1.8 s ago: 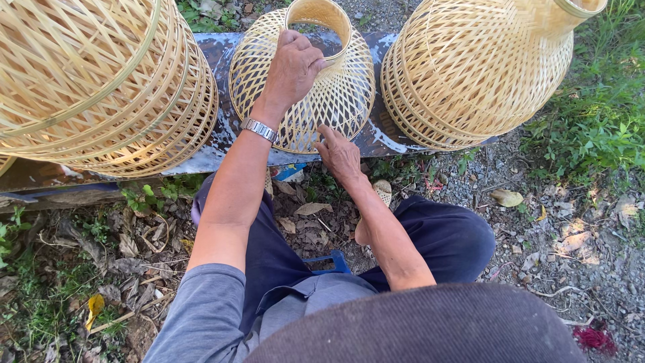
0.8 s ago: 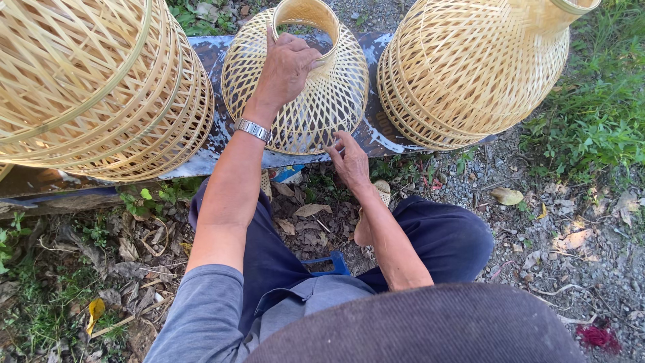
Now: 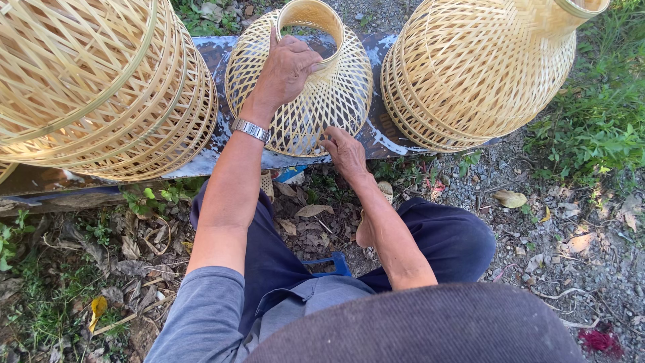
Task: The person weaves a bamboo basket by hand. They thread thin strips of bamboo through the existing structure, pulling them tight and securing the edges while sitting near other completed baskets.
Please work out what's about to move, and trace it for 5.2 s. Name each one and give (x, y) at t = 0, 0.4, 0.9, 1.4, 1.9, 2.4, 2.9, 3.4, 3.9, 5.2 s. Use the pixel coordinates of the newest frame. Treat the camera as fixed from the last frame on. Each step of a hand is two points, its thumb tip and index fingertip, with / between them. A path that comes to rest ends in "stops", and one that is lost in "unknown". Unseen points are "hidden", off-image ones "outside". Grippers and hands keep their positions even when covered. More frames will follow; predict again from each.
left hand: (316, 68)/(320, 62) (311, 71)/(318, 65) (316, 73)/(318, 66) (323, 72)/(326, 63) (323, 69)/(328, 66) (331, 68)/(331, 55) (328, 65)/(329, 57) (327, 64)/(328, 58) (325, 68)/(325, 58) (322, 72)/(324, 62)
right hand: (322, 143)/(327, 133) (334, 149)/(339, 144) (340, 139)/(339, 138) (338, 141)/(338, 140) (314, 163)/(316, 153) (325, 145)/(327, 134) (322, 146)/(325, 139) (302, 144)/(303, 136) (330, 145)/(335, 136) (330, 151)/(334, 140)

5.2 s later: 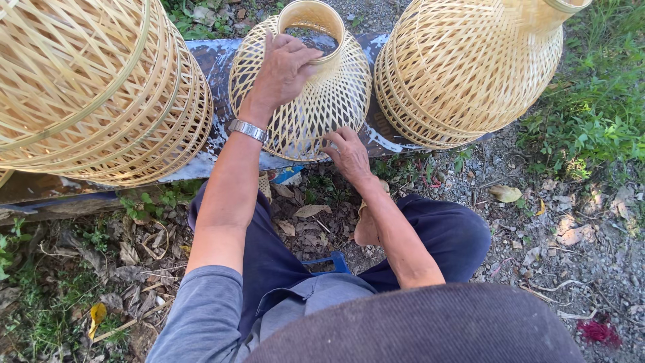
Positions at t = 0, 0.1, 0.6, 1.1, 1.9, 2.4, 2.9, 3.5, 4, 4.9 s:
right hand: (325, 149)/(328, 137) (323, 148)/(325, 136) (324, 142)/(328, 139) (319, 145)/(327, 141) (297, 141)/(303, 139) (285, 140)/(289, 137) (287, 142)/(291, 139) (323, 142)/(331, 135) (309, 149)/(316, 134) (307, 146)/(312, 137)

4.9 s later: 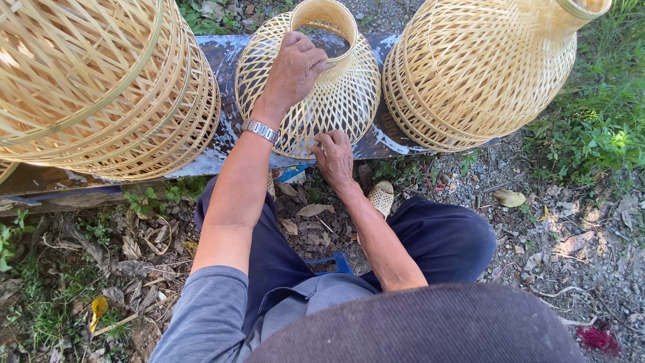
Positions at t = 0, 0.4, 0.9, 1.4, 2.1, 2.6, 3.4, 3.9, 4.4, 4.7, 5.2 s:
left hand: (327, 67)/(325, 59) (328, 66)/(326, 59) (329, 67)/(326, 60) (326, 74)/(331, 61) (328, 79)/(324, 73) (328, 80)/(324, 74) (325, 74)/(321, 70) (328, 70)/(331, 60) (325, 65)/(322, 60) stops
right hand: (311, 147)/(317, 138) (298, 143)/(297, 138) (297, 141)/(297, 138) (304, 155)/(307, 149) (325, 158)/(336, 141) (323, 156)/(333, 145) (310, 153)/(318, 142) (321, 172)/(329, 161) (329, 149)/(338, 135) (324, 149)/(335, 133) (323, 148)/(332, 135)

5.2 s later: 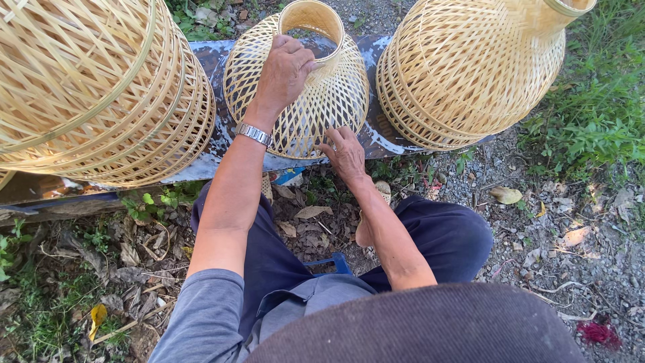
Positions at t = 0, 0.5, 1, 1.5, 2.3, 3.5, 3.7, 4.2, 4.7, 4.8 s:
right hand: (320, 148)/(328, 134) (295, 183)/(299, 164) (308, 153)/(315, 135) (306, 150)/(312, 135) (313, 156)/(321, 145) (299, 153)/(303, 137) (299, 153)/(302, 137) (321, 152)/(327, 142) (319, 144)/(326, 126) (318, 143)/(326, 126)

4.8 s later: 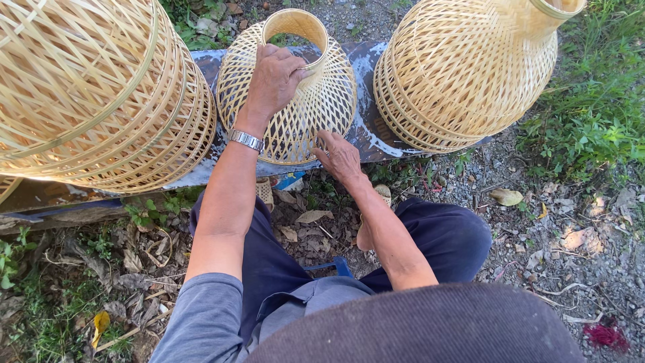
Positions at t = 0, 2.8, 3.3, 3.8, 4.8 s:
woven bamboo bell-shaped basket: (288, 91) hidden hidden (27, 6) (27, 6)
woven bamboo bell-shaped basket: (476, 64) (476, 64) (476, 64) (476, 64) (479, 80)
right hand: (313, 152)/(320, 134) (325, 218)/(329, 201) (316, 220)/(319, 200) (361, 196)/(363, 170) (364, 199)/(363, 180)

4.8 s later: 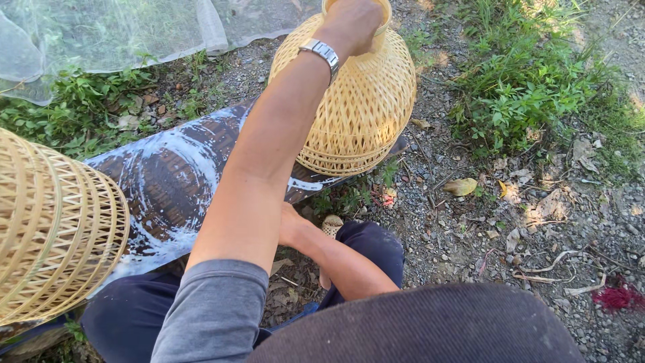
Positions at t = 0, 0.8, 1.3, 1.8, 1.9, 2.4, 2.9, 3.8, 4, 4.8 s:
woven bamboo bell-shaped basket: (345, 83) (351, 83) (275, 104) (172, 132) (147, 139) (150, 157) (162, 150) (171, 150) (172, 150) (176, 151)
right hand: (248, 235)/(247, 216) (259, 230)/(255, 220) (261, 238)/(260, 219) (263, 245)/(264, 228) (261, 246)/(260, 229) (254, 248)/(250, 232) (253, 248)/(246, 228) (212, 209)/(213, 193) (210, 208)/(213, 194) (205, 228)/(202, 206)

